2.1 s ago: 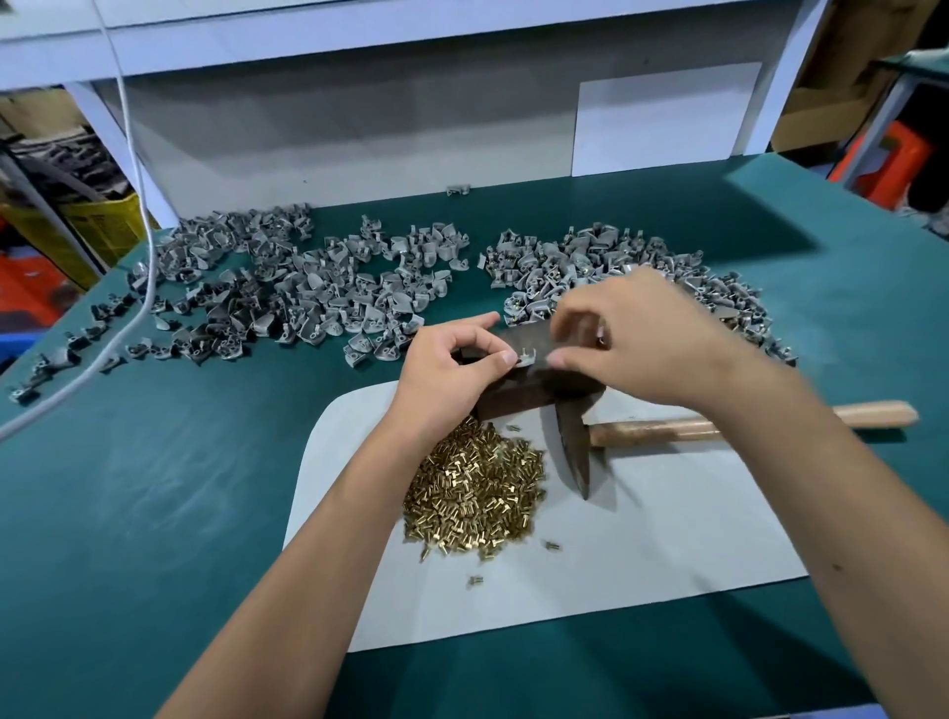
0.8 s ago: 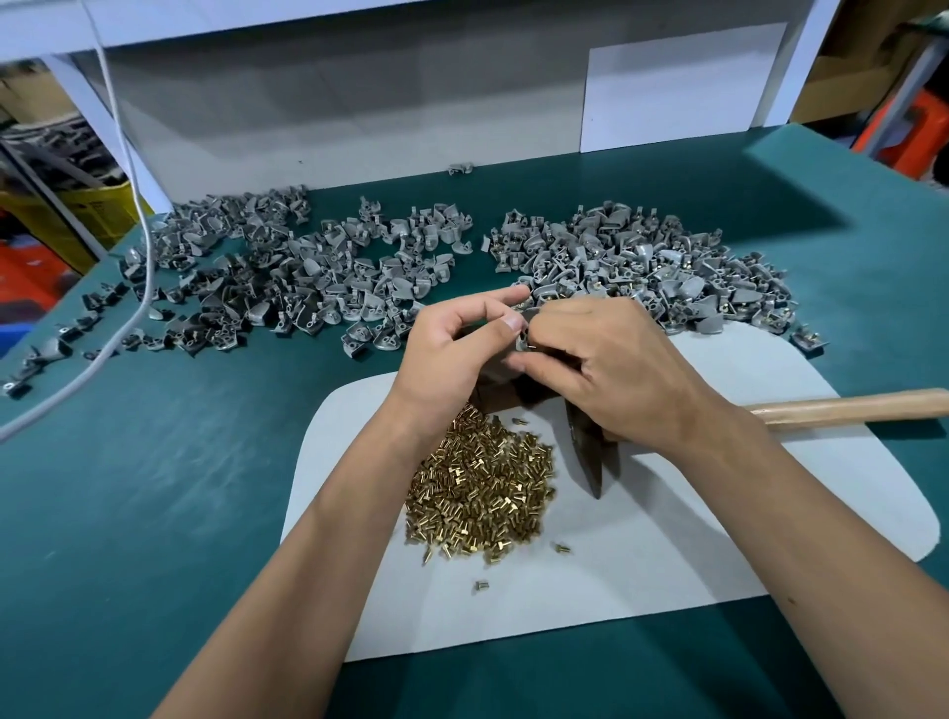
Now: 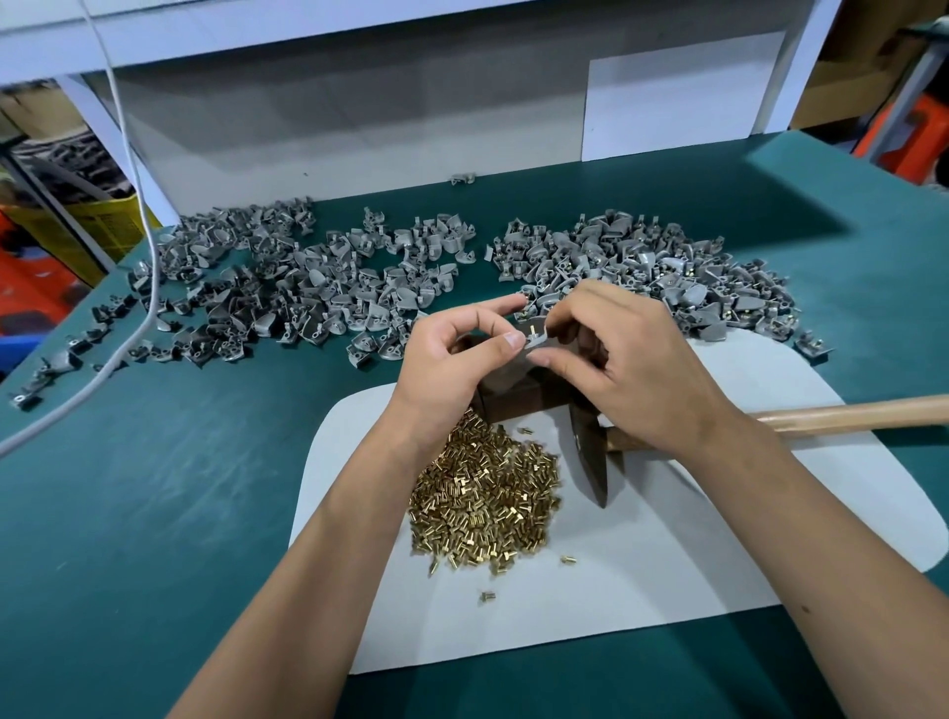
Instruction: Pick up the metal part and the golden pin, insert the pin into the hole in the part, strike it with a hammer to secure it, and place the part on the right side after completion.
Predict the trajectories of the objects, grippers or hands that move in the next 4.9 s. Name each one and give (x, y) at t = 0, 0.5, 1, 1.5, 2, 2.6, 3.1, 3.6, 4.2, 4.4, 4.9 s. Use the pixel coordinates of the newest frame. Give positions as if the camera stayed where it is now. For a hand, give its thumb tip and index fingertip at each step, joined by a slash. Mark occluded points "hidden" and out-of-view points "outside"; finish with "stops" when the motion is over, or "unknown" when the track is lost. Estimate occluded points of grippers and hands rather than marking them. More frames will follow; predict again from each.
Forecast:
small gray metal part: (535, 334) (602, 286) hidden hidden hidden hidden hidden hidden hidden hidden hidden
small gray metal part: hidden hidden hidden hidden hidden hidden (480, 330) (499, 324) (513, 337) stops
golden pin: hidden hidden hidden hidden hidden hidden (500, 351) (515, 335) (522, 345) (520, 347) hidden
left hand: (523, 338)/(524, 348) (513, 319)/(514, 333) (496, 316)/(512, 321) (377, 353)/(374, 331) (389, 362)/(397, 330) (375, 377)/(384, 368) (490, 352)/(472, 323) (504, 349)/(500, 314) (515, 367)/(516, 324) (514, 364)/(514, 324) (516, 359)/(516, 321)
right hand: (533, 348)/(553, 333) (594, 292)/(604, 258) (615, 300)/(632, 264) (527, 443)/(512, 433) (510, 378)/(513, 378) (502, 368)/(485, 365) (515, 350)/(499, 340) (527, 336)/(522, 316) (538, 347)/(528, 327) (540, 343)/(525, 327) (535, 342)/(526, 297)

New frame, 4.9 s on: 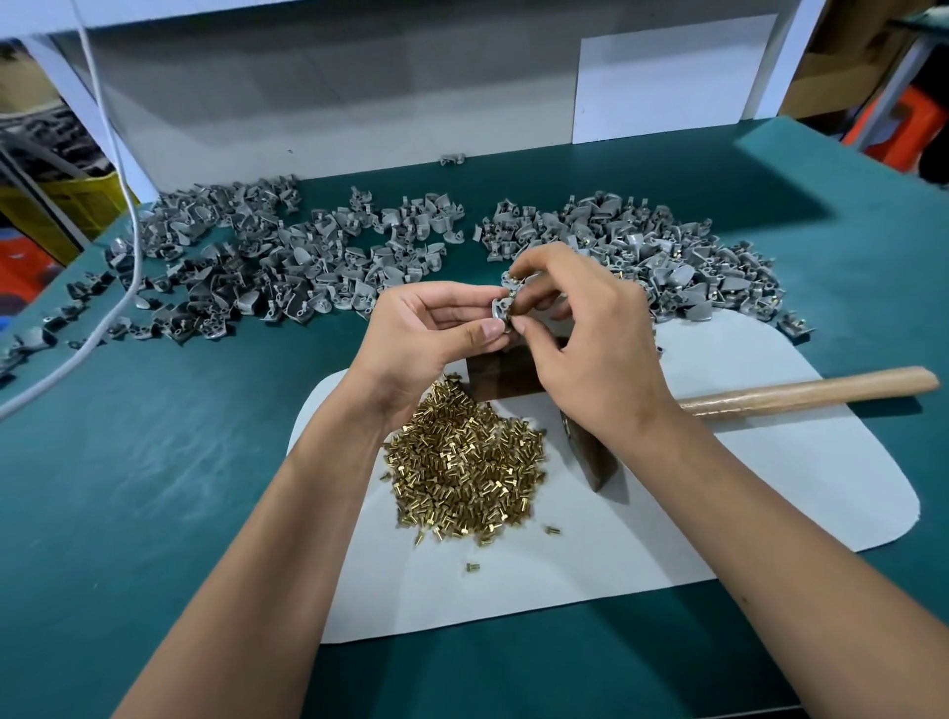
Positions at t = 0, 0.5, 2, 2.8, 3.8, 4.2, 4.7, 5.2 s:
small gray metal part: (501, 308) (501, 304) (472, 281) (455, 281) (463, 284) (468, 284) (510, 296) (515, 306)
left hand: (501, 334)/(502, 297) (503, 333)/(501, 295) (475, 299)/(472, 278) (459, 299)/(458, 279) (467, 302)/(464, 278) (473, 304)/(468, 276) (511, 320)/(504, 279) (510, 331)/(508, 295)
right hand: (521, 317)/(513, 271) (518, 306)/(532, 290) (574, 269)/(564, 262) (598, 398)/(626, 390) (617, 387)/(627, 395) (632, 349)/(638, 372) (545, 310)/(533, 296) (532, 308)/(540, 275)

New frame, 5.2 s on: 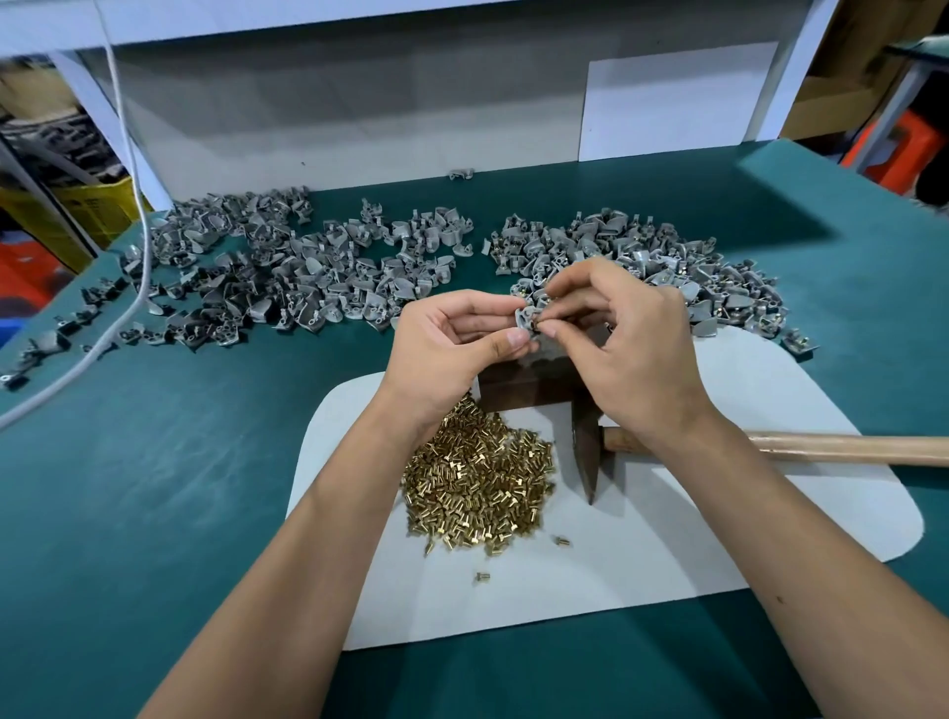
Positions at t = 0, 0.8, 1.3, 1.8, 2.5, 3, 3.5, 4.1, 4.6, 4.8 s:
wooden-handled hammer: (764, 446) (764, 446) (764, 446) (764, 446) (764, 446) (764, 446) (745, 446) (724, 332) (720, 317) (766, 332)
small gray metal part: (526, 319) (532, 322) (525, 313) (537, 308) (536, 321) (539, 330) (532, 332) (537, 341) stops
left hand: (522, 344)/(519, 308) (534, 349)/(524, 319) (525, 337)/(520, 308) (538, 338)/(527, 304) (538, 347)/(534, 327) (546, 346)/(541, 325) (511, 332)/(521, 325) (524, 346)/(523, 341) stops
right hand: (544, 322)/(552, 290) (550, 331)/(554, 321) (551, 318)/(547, 300) (557, 305)/(555, 305) (561, 322)/(554, 321) (555, 322)/(545, 324) (613, 461)/(636, 434) (590, 283)/(612, 320) (586, 253)/(590, 272) (569, 283)/(591, 303)

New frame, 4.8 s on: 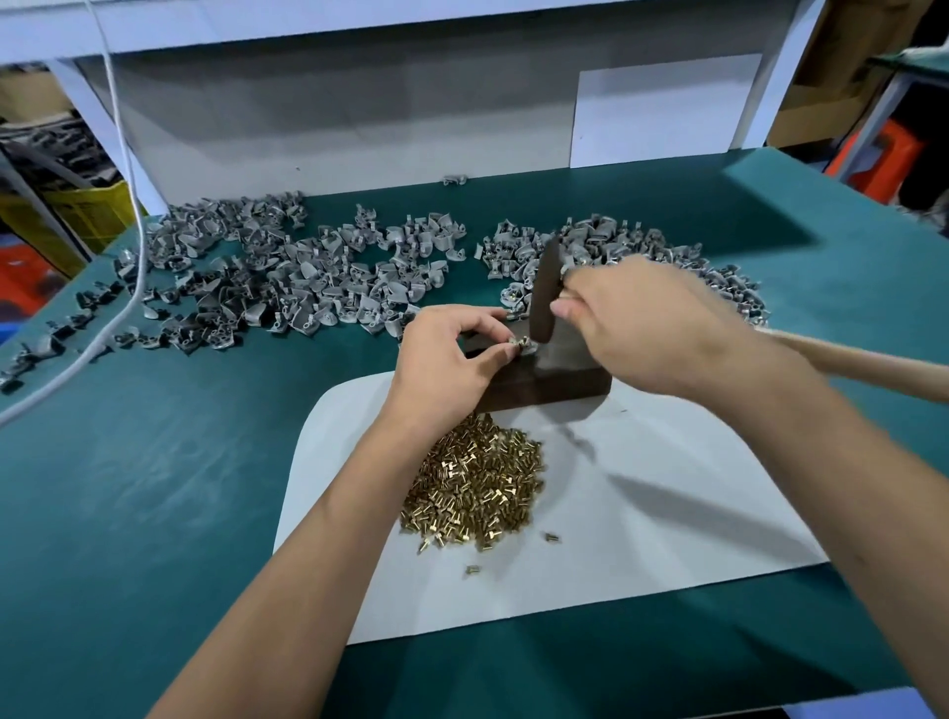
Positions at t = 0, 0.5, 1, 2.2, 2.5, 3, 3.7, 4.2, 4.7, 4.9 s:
wooden-handled hammer: (741, 335) (685, 375) (720, 322) (711, 410) (701, 420) stops
small gray metal part: (526, 345) (524, 350) (525, 345) (525, 347) (523, 341) (574, 309) hidden hidden hidden hidden
small gray metal part: hidden hidden hidden hidden hidden hidden (397, 344) (428, 325) (464, 303) (507, 306)
left hand: (512, 351)/(516, 350) (510, 350)/(513, 347) (507, 349)/(509, 347) (509, 346)/(516, 350) (507, 340)/(515, 344) (413, 315)/(393, 307) (385, 343)/(392, 349) (383, 372)/(404, 350) (454, 311)/(457, 310) (496, 322)/(498, 311)
right hand: (557, 288)/(578, 307) (549, 296)/(562, 309) (552, 264)/(577, 281) (589, 409)/(607, 402) (516, 359)/(513, 328) (560, 319)/(564, 296) (434, 386)/(426, 380) (426, 361)/(419, 368) (490, 308)/(482, 307) (546, 311)/(525, 305)

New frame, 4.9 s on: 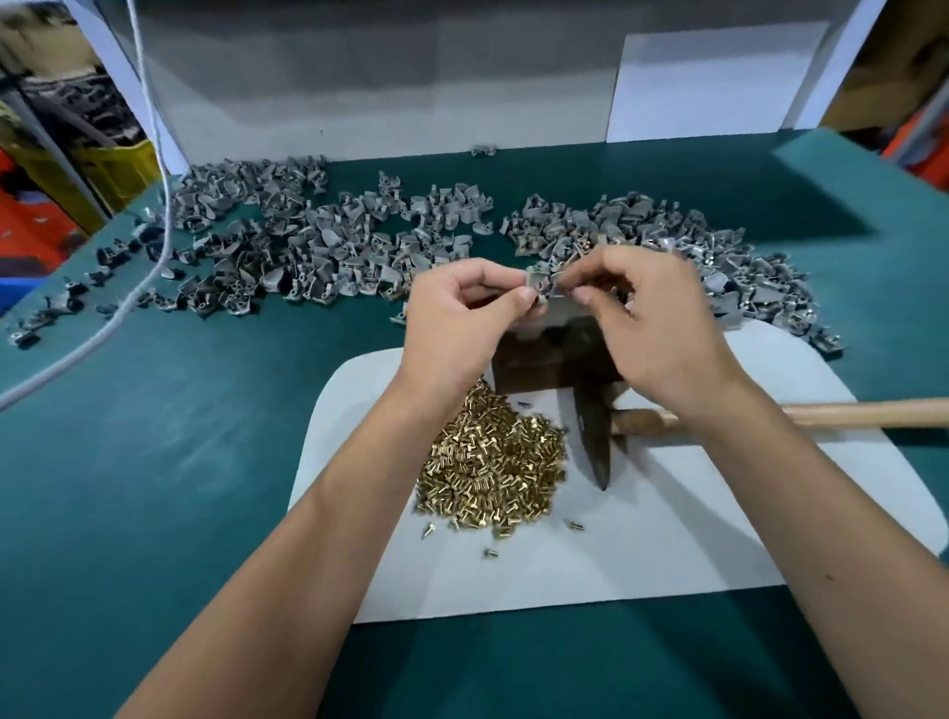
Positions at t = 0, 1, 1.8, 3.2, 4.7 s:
wooden-handled hammer: (786, 417) (786, 417) (786, 417) (786, 417) (760, 413)
small gray metal part: (538, 283) (551, 307) (547, 301) (550, 291) (551, 327)
golden pin: (565, 291) hidden hidden (555, 288) (550, 323)
left hand: (525, 299)/(529, 288) (544, 317)/(546, 301) (551, 326)/(544, 289) (537, 290)/(547, 290) (543, 329)/(543, 316)
right hand: (580, 291)/(558, 283) (565, 302)/(580, 282) (564, 305)/(567, 291) (570, 288)/(563, 286) (632, 453)/(644, 417)

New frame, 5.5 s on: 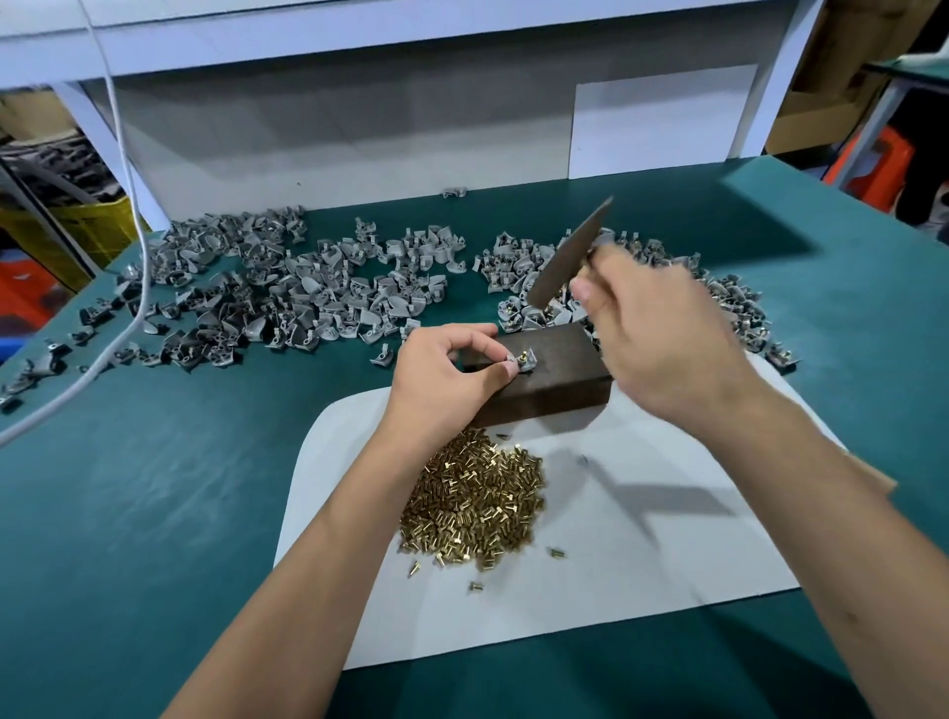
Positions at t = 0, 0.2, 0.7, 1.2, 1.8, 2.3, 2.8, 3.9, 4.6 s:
wooden-handled hammer: (704, 348) (742, 357) (690, 387) (727, 351) (725, 353) (703, 396) (717, 371) (714, 405) (714, 405)
small gray metal part: (525, 360) (524, 361) (521, 365) (523, 360) (521, 360) (517, 364) (519, 356) (542, 333) hidden
left hand: (511, 367)/(509, 364) (513, 367)/(511, 363) (513, 370)/(511, 364) (513, 367)/(511, 366) (515, 368)/(510, 366) (510, 371)/(508, 365) (509, 359)/(514, 363) (431, 338)/(427, 342) (410, 360)/(398, 348)
right hand: (575, 285)/(583, 297) (553, 296)/(560, 304) (537, 321)/(550, 328) (561, 273)/(565, 278) (559, 274)/(568, 285) (541, 324)/(553, 333) (610, 448)/(605, 426) (515, 342)/(572, 361) (556, 314)/(570, 316)

